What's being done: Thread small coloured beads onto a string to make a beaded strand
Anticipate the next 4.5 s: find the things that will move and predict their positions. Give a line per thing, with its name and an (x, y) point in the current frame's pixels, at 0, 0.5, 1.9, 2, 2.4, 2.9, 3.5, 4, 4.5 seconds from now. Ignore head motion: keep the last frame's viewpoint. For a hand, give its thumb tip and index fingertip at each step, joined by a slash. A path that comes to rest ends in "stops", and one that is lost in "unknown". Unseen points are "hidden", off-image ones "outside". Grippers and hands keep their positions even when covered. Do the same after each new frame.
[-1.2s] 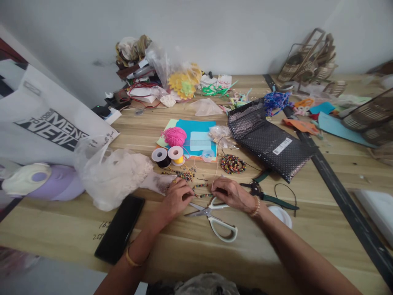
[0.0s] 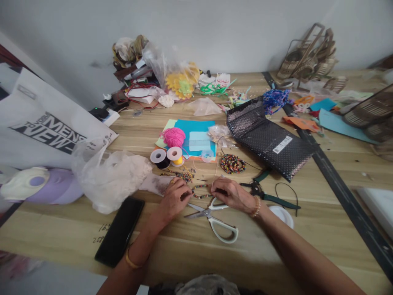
left hand: (192, 193)/(192, 197) (192, 193)/(193, 198) (193, 194)/(194, 195) (193, 193)/(194, 195) (191, 190)/(196, 189) (193, 190)/(199, 186) (194, 190)/(199, 189) (194, 191)/(203, 187) (196, 192)/(205, 187)

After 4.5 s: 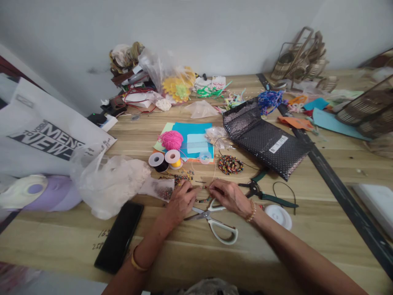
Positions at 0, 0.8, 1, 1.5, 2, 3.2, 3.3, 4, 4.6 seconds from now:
string of coloured beads: (202, 200) (200, 199) (199, 197) (202, 192) (202, 190) (204, 199) stops
left hand: (195, 194)/(204, 189) (191, 190)/(199, 185) (185, 187)/(191, 183) (186, 196)/(189, 196) (188, 194)/(190, 197) (196, 191)/(195, 191) (196, 192)/(196, 192) (197, 191)/(196, 192) (199, 195)/(198, 193)
right hand: (211, 190)/(210, 194) (211, 188)/(209, 191) (209, 187)/(210, 190) (213, 182)/(213, 185) (210, 184)/(212, 186) (202, 197)/(205, 203) stops

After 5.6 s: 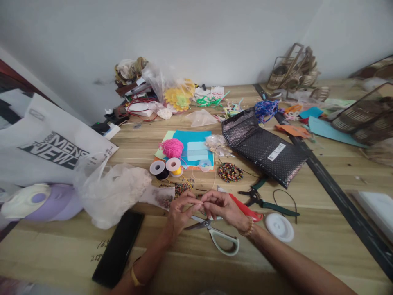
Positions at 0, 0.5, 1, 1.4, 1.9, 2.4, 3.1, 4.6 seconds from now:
string of coloured beads: (204, 213) (204, 212) (204, 204) (203, 203) (203, 203) (204, 206) (205, 209) (204, 211)
left hand: (201, 206)/(204, 206) (199, 204)/(202, 205) (182, 197)/(185, 198) (182, 203)/(186, 204) (186, 203)/(189, 205) (193, 201)/(194, 202) (197, 201)/(197, 202) (200, 206)/(199, 206)
right hand: (204, 205)/(202, 204) (203, 203)/(204, 207) (206, 195)/(209, 200) (206, 196)/(207, 201) (206, 196)/(208, 201) (203, 201)/(205, 204) (201, 205)/(204, 211) (201, 206)/(203, 210)

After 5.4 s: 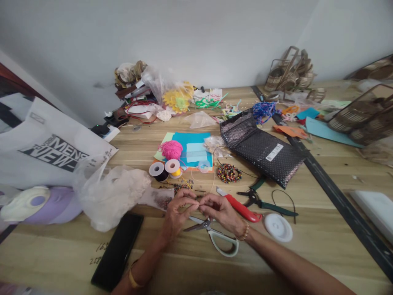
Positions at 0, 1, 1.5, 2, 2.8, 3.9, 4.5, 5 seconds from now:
string of coloured beads: (205, 216) (202, 205) (201, 204) (202, 205) (202, 204) (202, 205) stops
left hand: (197, 205)/(199, 206) (182, 205)/(184, 208) (183, 205)/(185, 209) (190, 203)/(190, 205) (188, 205)/(189, 209) (189, 200)/(191, 203) (195, 201)/(194, 202) (196, 204)/(196, 203)
right hand: (200, 208)/(200, 208) (203, 201)/(204, 205) (203, 201)/(205, 204) (206, 196)/(207, 200) (205, 197)/(206, 201) (205, 197)/(207, 200) (201, 206)/(203, 211) (200, 207)/(202, 212)

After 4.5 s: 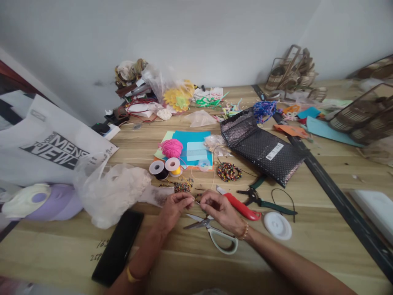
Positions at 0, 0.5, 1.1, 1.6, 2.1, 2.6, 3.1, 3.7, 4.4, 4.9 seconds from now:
left hand: (194, 199)/(194, 200) (196, 202)/(195, 201) (197, 202)/(197, 202) (199, 207)/(197, 205) (197, 205)/(195, 207) (198, 205)/(196, 207) (187, 196)/(187, 199) (183, 201)/(187, 202) (184, 200)/(186, 204) (185, 198)/(188, 201)
right hand: (201, 203)/(202, 209) (200, 205)/(202, 210) (200, 204)/(202, 210) (200, 205)/(201, 210) (200, 204)/(199, 201) (198, 208)/(200, 209) (201, 202)/(203, 206) (201, 203)/(203, 206) (203, 200)/(204, 203) (206, 197)/(206, 199)

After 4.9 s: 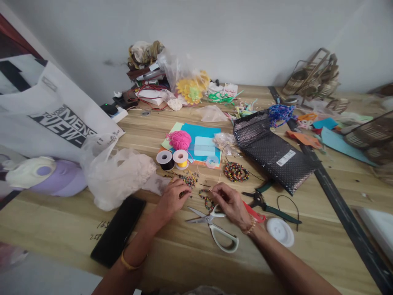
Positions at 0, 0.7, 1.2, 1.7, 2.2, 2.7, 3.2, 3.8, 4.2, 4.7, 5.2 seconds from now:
small bead: hidden hidden (199, 191) (205, 192) (206, 193) (206, 194) (208, 195) hidden hidden hidden hidden
left hand: (190, 191)/(192, 195) (192, 192)/(191, 196) (199, 191)/(198, 193) (206, 192)/(205, 196) (207, 193)/(206, 195) (207, 195)/(207, 196) (208, 197)/(206, 200) (207, 195)/(204, 200) (210, 198)/(207, 202) (201, 191)/(202, 195) (185, 191)/(188, 194)
right hand: (213, 193)/(212, 195) (212, 194)/(212, 198) (212, 194)/(213, 198) (212, 197)/(212, 201) (212, 197)/(211, 200) stops

